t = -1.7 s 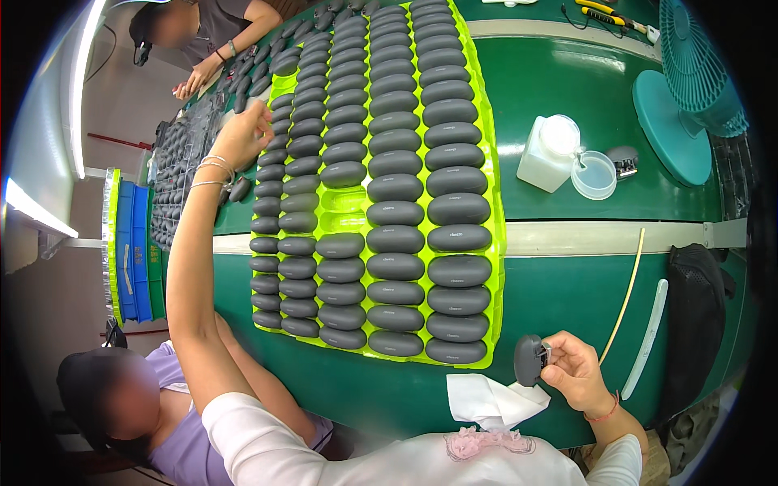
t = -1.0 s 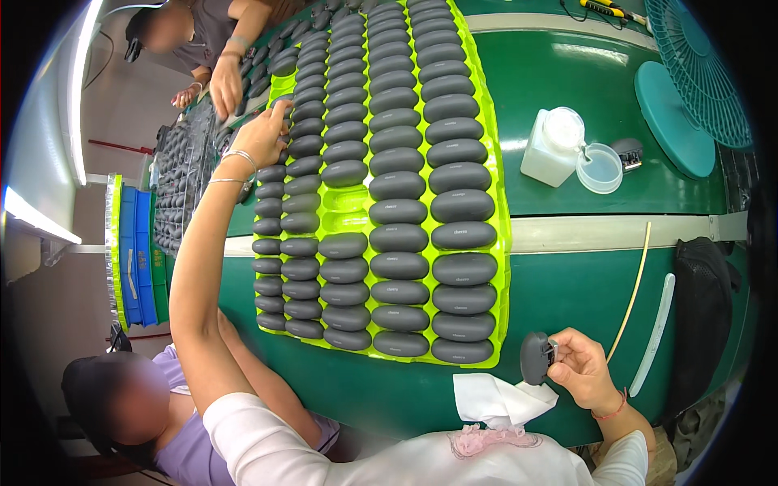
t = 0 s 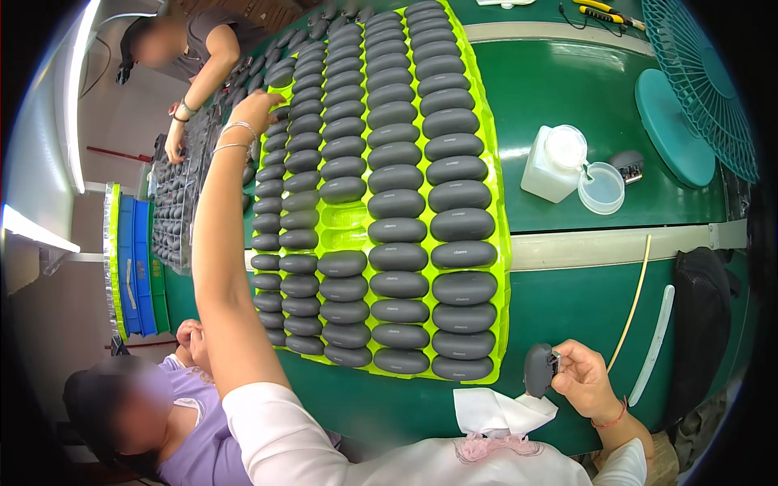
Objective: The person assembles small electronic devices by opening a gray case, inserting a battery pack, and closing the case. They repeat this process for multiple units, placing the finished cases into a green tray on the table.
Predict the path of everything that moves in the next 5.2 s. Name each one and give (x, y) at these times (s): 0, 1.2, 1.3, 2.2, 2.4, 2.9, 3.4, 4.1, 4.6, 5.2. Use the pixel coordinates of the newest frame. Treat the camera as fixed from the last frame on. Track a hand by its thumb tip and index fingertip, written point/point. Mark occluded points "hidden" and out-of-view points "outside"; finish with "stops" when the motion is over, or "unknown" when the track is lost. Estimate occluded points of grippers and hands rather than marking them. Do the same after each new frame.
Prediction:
gray case lid with battery insert: (541, 369) (528, 409) (529, 405) (507, 387) (512, 384) (515, 392) (515, 386) (516, 383) (522, 386) (534, 387)
gray oval case bottom shell: hidden (546, 328) (548, 325) (540, 328) (535, 339) (543, 331) (527, 335) (528, 333) (534, 339) (530, 357)
left hand: (270, 116)/(280, 99) (515, 393)/(531, 382) (514, 393)/(531, 383) (510, 409)/(516, 372) (509, 403)/(512, 365) (510, 413)/(514, 371) (517, 403)/(514, 368) (520, 405)/(517, 374) (530, 408)/(523, 363) (521, 403)/(524, 385)
right hand: (554, 382)/(545, 361) (552, 434)/(551, 409) (550, 431)/(551, 407) (554, 405)/(553, 356) (545, 410)/(540, 363) (574, 391)/(544, 365) (544, 403)/(543, 367) (536, 400)/(542, 367) (540, 406)/(547, 348) (531, 422)/(545, 373)

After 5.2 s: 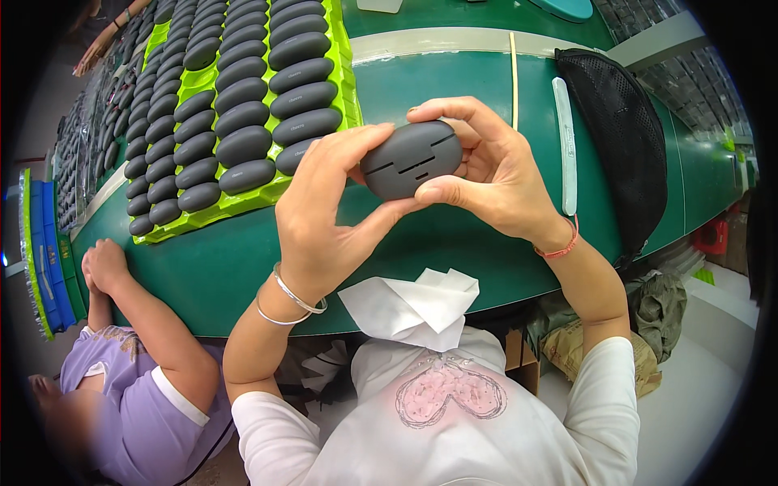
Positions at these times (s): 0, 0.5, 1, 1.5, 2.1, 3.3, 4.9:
gray case lid with battery insert: (407, 141) (411, 158) (412, 187) (418, 176) (408, 164) (403, 168) (398, 194)
gray oval case bottom shell: (413, 170) (415, 185) (416, 213) (420, 205) (409, 193) (417, 183) (413, 198)
left hand: (407, 194)/(386, 130) (408, 207)/(389, 147) (412, 230)/(397, 180) (422, 221)/(402, 173) (423, 236)/(380, 164) (419, 220)/(396, 166) (419, 214)/(398, 169)
right hand: (424, 197)/(413, 116) (425, 216)/(412, 139) (421, 241)/(417, 168) (447, 168)/(431, 146) (463, 169)/(432, 146) (483, 139)/(420, 143) (411, 255)/(411, 132)

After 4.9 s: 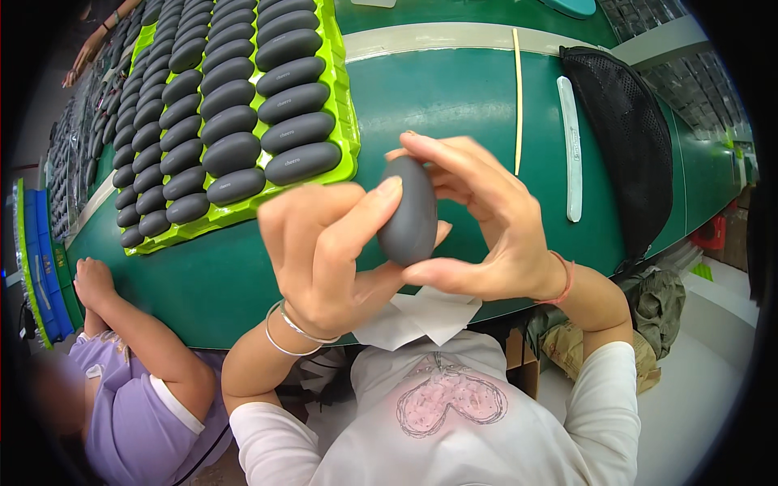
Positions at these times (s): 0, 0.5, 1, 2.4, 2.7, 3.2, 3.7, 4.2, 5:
gray case lid with battery insert: (394, 209) (404, 168) (408, 168) (404, 167) (407, 162) (422, 153) (419, 158) (420, 173) (413, 186)
gray oval case bottom shell: (411, 213) (406, 198) (419, 201) (412, 207) (413, 202) (419, 193) (425, 195) (422, 196) (414, 206)
left hand: (417, 226)/(394, 184) (422, 213)/(399, 142) (395, 191)/(374, 178) (332, 181)/(377, 189) (335, 173)/(375, 170) (354, 185)/(372, 157) (413, 216)/(384, 160) (415, 222)/(392, 157) (393, 192)/(391, 154)
right hand: (409, 274)/(408, 139) (453, 161)/(392, 169) (430, 207)/(404, 166) (472, 142)/(411, 183) (473, 137)/(415, 179) (470, 141)/(433, 175) (434, 199)/(420, 138) (428, 212)/(417, 172) (429, 207)/(415, 171)

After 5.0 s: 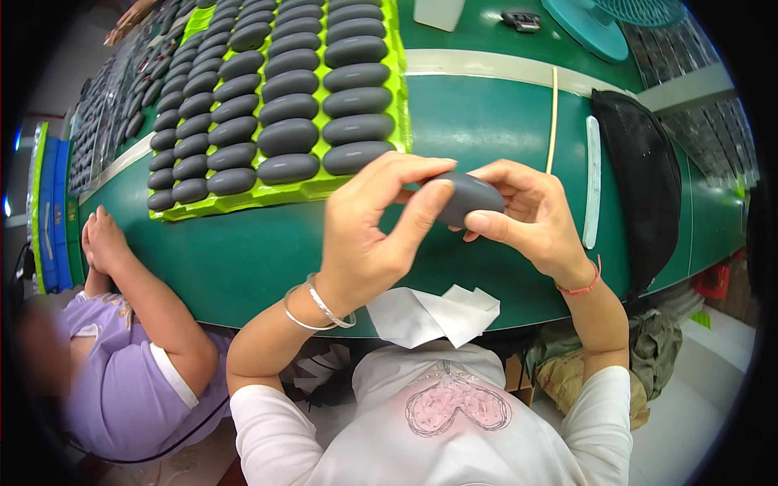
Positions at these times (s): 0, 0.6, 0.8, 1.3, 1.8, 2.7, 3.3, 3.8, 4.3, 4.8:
gray case lid with battery insert: (464, 192) (444, 119) (330, 32) (242, 42) (248, 49) stops
gray oval case bottom shell: (462, 210) (441, 141) (328, 47) (244, 50) stops
left hand: (446, 195)/(448, 162) (462, 194)/(469, 188) (498, 230)/(499, 225) (499, 238)/(501, 235) (493, 237)/(491, 237) (501, 237)/(500, 235) (238, 12)/(244, 19) (202, 39)/(206, 32) (195, 44)/(206, 15) (189, 17)/(195, 14)
right hand: (473, 213)/(462, 182) (467, 146)/(449, 114) (352, 48)/(352, 25) (255, 47)/(256, 27) (163, 54)/(122, 87) unknown

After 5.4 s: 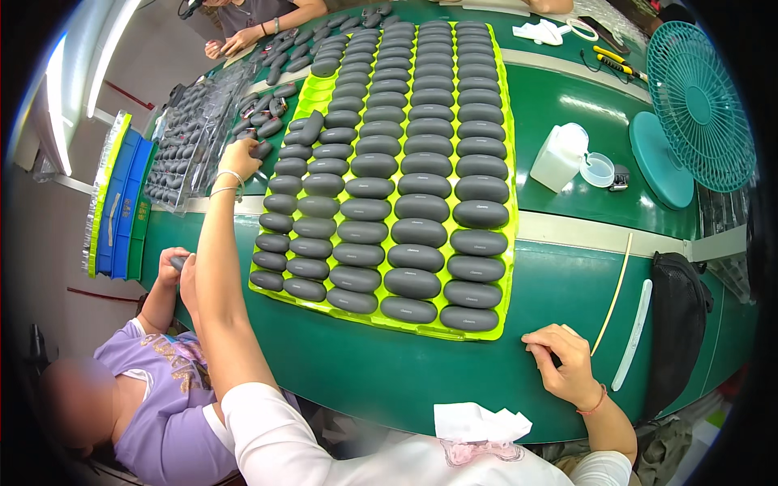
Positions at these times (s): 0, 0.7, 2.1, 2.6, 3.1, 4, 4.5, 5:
gray case lid with battery insert: (260, 149) hidden (532, 342) (535, 364) (535, 380) (529, 390) (529, 387) (531, 379)
gray oval case bottom shell: (312, 128) (297, 119) (545, 323) (551, 340) hidden hidden hidden hidden
left hand: (257, 162)/(253, 143) (301, 135)/(289, 139) (531, 370)/(530, 322) (522, 377)/(530, 344) (525, 384)/(531, 351) (527, 400)/(525, 358) (530, 387)/(527, 353) (521, 389)/(517, 341)
right hand: (535, 347)/(529, 340) (524, 346)/(519, 341) (575, 348)/(555, 324) (548, 378)/(542, 353) (549, 389)/(525, 358) (526, 400)/(521, 374) (529, 400)/(524, 373) (528, 397)/(530, 368)

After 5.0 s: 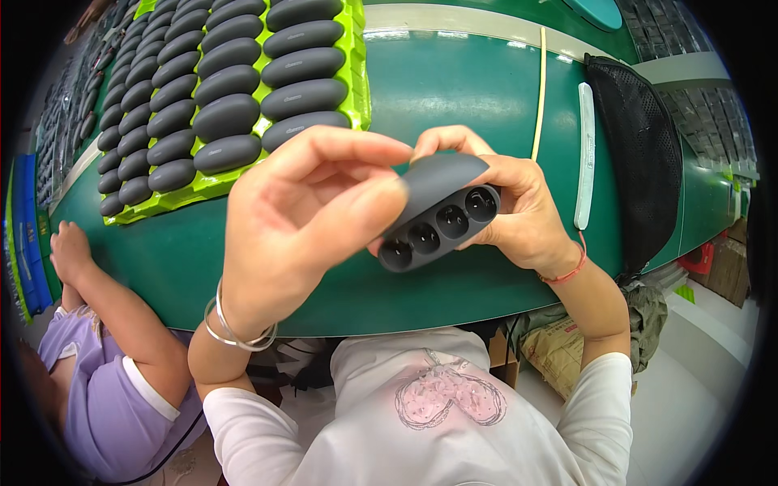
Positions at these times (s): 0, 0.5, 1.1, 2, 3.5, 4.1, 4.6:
gray case lid with battery insert: (436, 210) (418, 211) (410, 216) (412, 216) (411, 220) (404, 213) (404, 210)
left hand: (400, 211)/(382, 143) (397, 273)/(367, 158) (372, 253)/(349, 170) (386, 257)/(361, 172) (387, 260)/(364, 174) (378, 255)/(347, 176) (378, 243)/(350, 175)
right hand: (444, 244)/(426, 189) (427, 252)/(420, 203) (425, 247)/(420, 205) (429, 237)/(424, 203) (426, 235)/(421, 202) (428, 234)/(429, 196) (430, 234)/(431, 195)

